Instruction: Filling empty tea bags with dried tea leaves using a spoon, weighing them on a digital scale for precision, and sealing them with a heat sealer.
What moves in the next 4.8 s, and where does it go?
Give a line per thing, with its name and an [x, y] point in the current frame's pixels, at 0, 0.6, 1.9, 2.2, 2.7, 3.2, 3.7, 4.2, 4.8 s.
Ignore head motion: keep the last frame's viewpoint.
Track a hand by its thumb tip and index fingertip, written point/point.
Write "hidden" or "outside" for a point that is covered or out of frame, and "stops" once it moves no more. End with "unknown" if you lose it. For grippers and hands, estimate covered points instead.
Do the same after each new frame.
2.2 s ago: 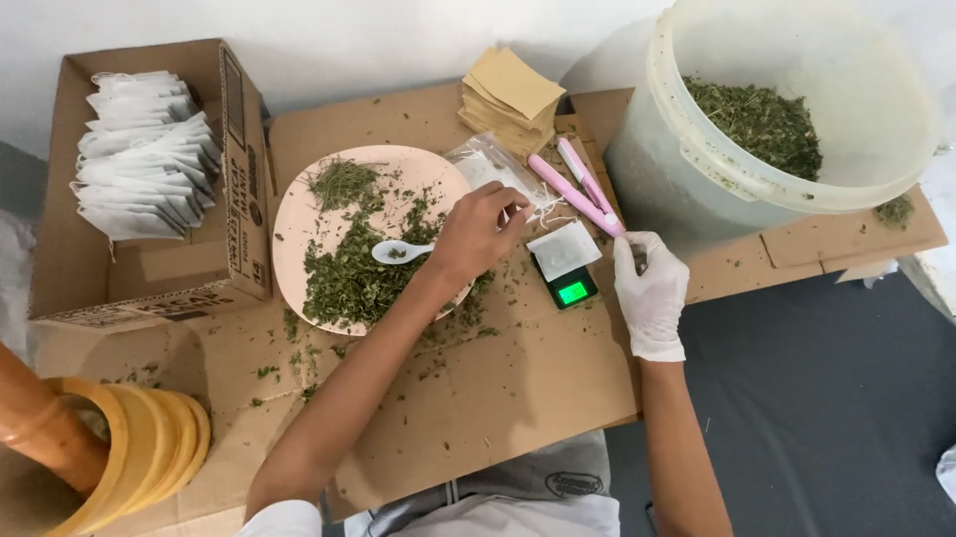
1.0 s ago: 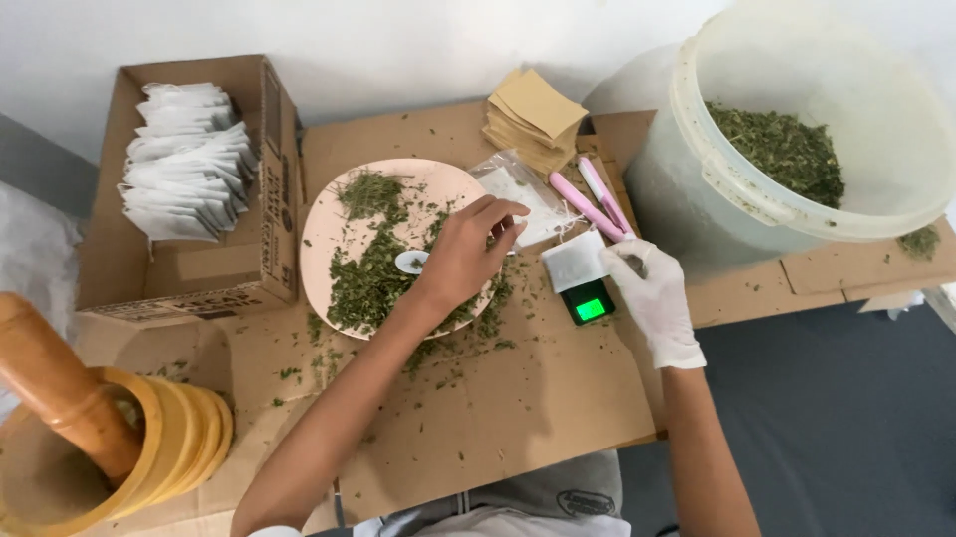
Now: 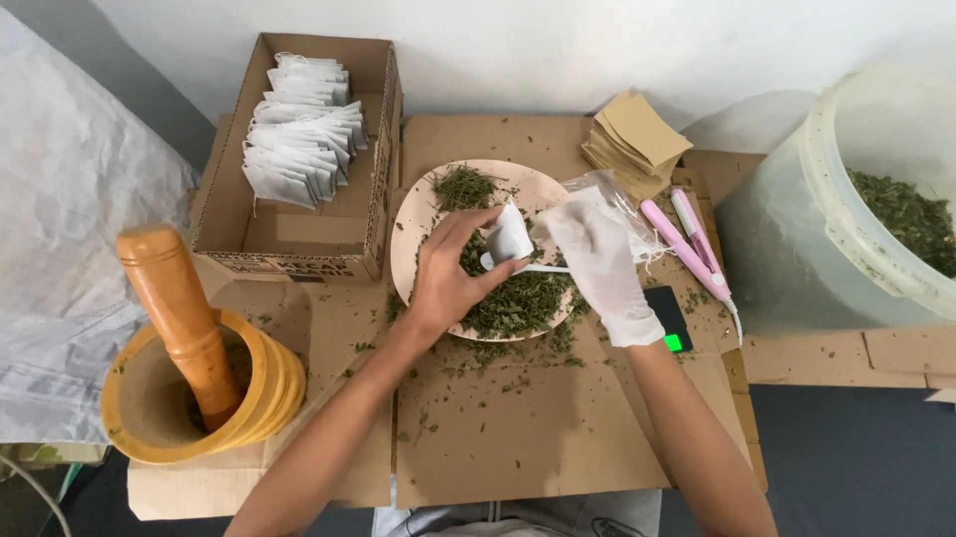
filled white tea bag: [509, 234] [493, 232] [500, 251] [495, 244] [504, 229] [500, 227] [500, 237] stops
white plastic spoon: [532, 267] [542, 252] [574, 227] [563, 229] [564, 222] [558, 222] [549, 233] stops
left hand: [519, 261]/[498, 208] [502, 251]/[486, 210] [500, 268]/[501, 225] [508, 261]/[483, 202] [473, 228]/[490, 231] [470, 225]/[483, 215] stops
right hand: [548, 211]/[535, 220] [553, 265]/[560, 255] [600, 221]/[593, 217] [585, 226]/[580, 221] [593, 219]/[586, 216] [589, 219]/[576, 219] [577, 229]/[563, 230] stops

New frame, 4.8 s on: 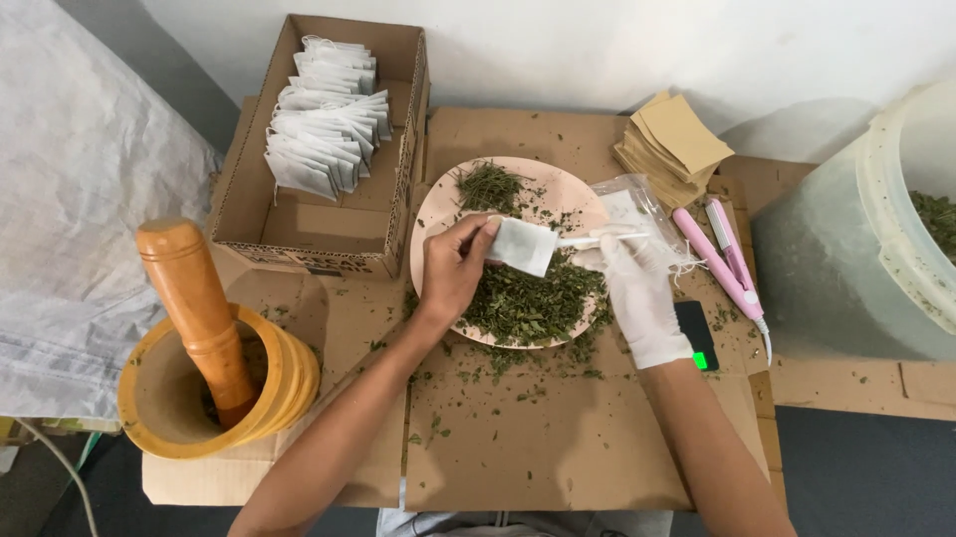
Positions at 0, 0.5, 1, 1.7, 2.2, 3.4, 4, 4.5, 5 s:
filled white tea bag: [521, 245] [517, 239] [523, 238] [505, 236] [490, 222] [533, 234] [520, 275] [510, 264] [516, 282]
white plastic spoon: [578, 242] [586, 236] [591, 234] [601, 232] [584, 251] [564, 293] stops
left hand: [493, 224]/[508, 218] [483, 224]/[503, 221] [513, 238]/[511, 223] [503, 233]/[500, 220] [470, 213]/[479, 208] [525, 256]/[540, 238] [527, 266]/[527, 262] [530, 271]/[535, 249] [532, 271]/[535, 266]
right hand: [607, 236]/[593, 233] [617, 231]/[603, 229] [622, 228]/[608, 226] [634, 223]/[623, 219] [597, 254]/[589, 253] [551, 230]/[553, 206] [537, 258]/[543, 255] [531, 256]/[535, 245] [530, 253]/[537, 245]

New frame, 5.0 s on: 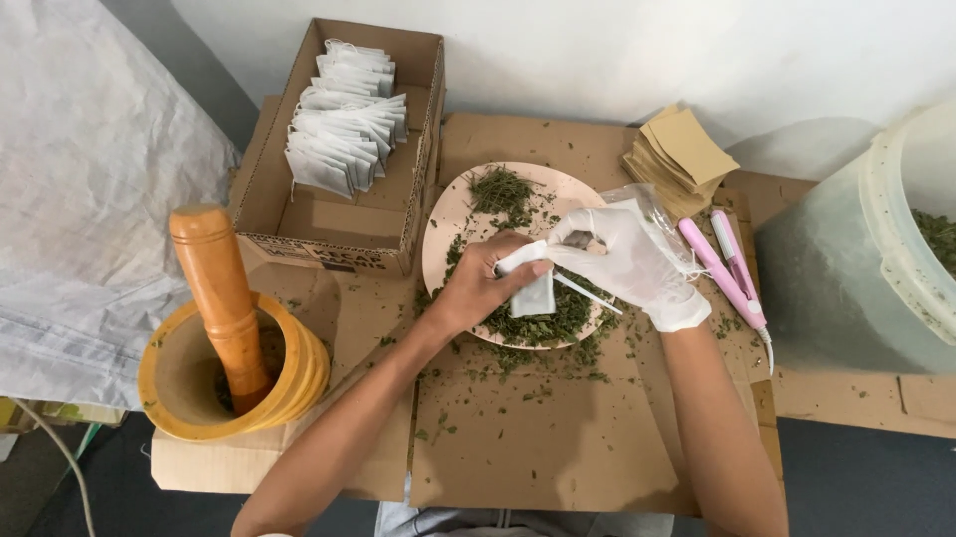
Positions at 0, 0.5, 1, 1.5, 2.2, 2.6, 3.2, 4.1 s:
filled white tea bag: [529, 280] [542, 249] [541, 246] [534, 267] [545, 254] [560, 258] [683, 303] [714, 325]
left hand: [544, 270]/[547, 266] [541, 285]/[542, 248] [543, 279]/[543, 237] [541, 270]/[544, 258] [539, 281]/[543, 250] [550, 281]/[558, 270] [651, 294]/[655, 294] [676, 283]/[675, 273]
right hand: [544, 252]/[550, 245] [569, 238]/[573, 234] [557, 239]/[565, 239] [558, 248]/[563, 241] [566, 236]/[572, 230] [597, 250]/[600, 230] [713, 314]/[726, 305] [780, 345]/[780, 337]

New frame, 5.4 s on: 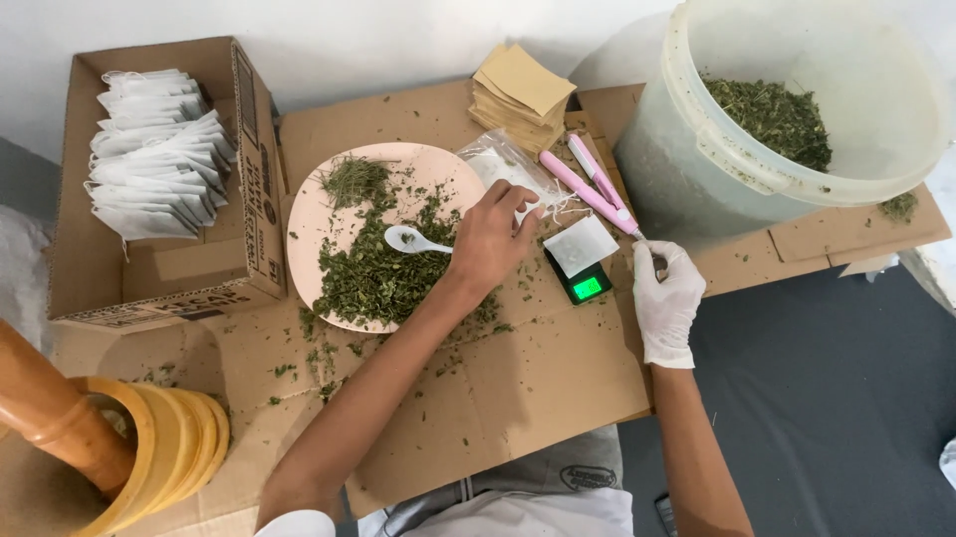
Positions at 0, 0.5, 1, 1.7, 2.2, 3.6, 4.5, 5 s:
filled white tea bag: [581, 246] [581, 246] [575, 228] [453, 177] [216, 156] [110, 210] [132, 217] [144, 214]
left hand: [535, 213]/[533, 201] [536, 215]/[533, 205] [543, 205]/[547, 192] [437, 166]/[437, 180] [174, 162]/[174, 164] [72, 225]/[58, 233] [87, 211]/[75, 195] [106, 216]/[90, 195]
right hand: [643, 250]/[640, 248] [638, 248]/[640, 255] [612, 223]/[609, 219] [463, 200]/[474, 184] [254, 176]/[250, 161] [134, 225]/[129, 209] [166, 238]/[137, 200] [175, 210]/[159, 180]

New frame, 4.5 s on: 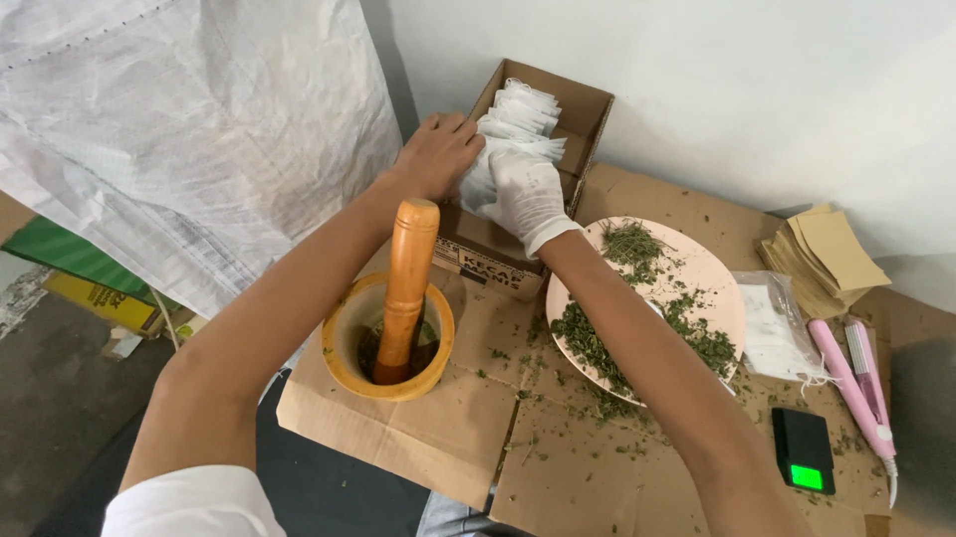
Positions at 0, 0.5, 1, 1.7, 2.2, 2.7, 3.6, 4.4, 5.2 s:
left hand: [463, 165]/[468, 152] [461, 171]/[466, 154] [463, 181]/[471, 149] [465, 183]/[472, 146] [481, 129]/[460, 109] unknown
right hand: [489, 208]/[498, 175] [507, 193]/[517, 169] [499, 199]/[517, 168] [485, 198]/[518, 176] [510, 153]/[547, 161] [683, 212]/[691, 238] [840, 401]/[817, 388] [788, 364]/[813, 361] [906, 375]/[925, 369]

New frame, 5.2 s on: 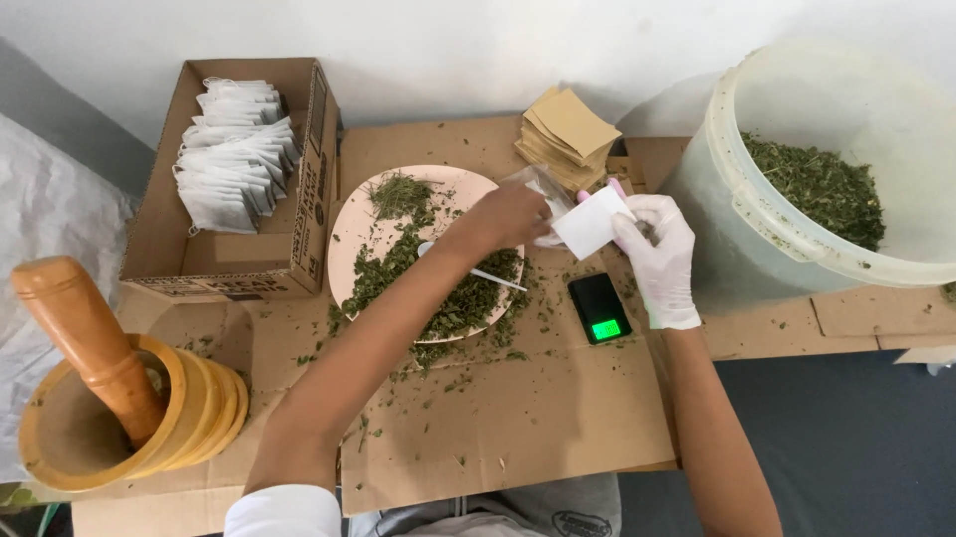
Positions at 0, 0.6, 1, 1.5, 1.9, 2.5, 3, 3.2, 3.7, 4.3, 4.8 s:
empty white tea bag: [592, 222] [481, 234] [436, 236] [424, 258] [427, 245] [428, 240] [377, 213] [407, 231] [430, 249] [435, 249] [445, 243]
left hand: [551, 235]/[548, 222] [479, 238]/[475, 246] [437, 242]/[432, 231] [423, 234]/[433, 242] [447, 262]/[437, 205] [444, 252]/[438, 215] [401, 223]/[391, 194] [423, 243]/[417, 211] [448, 264]/[446, 230] [436, 240]/[444, 219] [461, 271]/[454, 223]
right hand: [606, 213]/[616, 202] [512, 227]/[507, 209] [441, 253]/[447, 232] [446, 247]/[450, 246] [450, 249]/[457, 254] [464, 227]/[460, 230] [454, 256]/[460, 248] [453, 238]/[447, 222] [452, 244]/[448, 239] [443, 250]/[434, 250] [465, 226]/[434, 209]

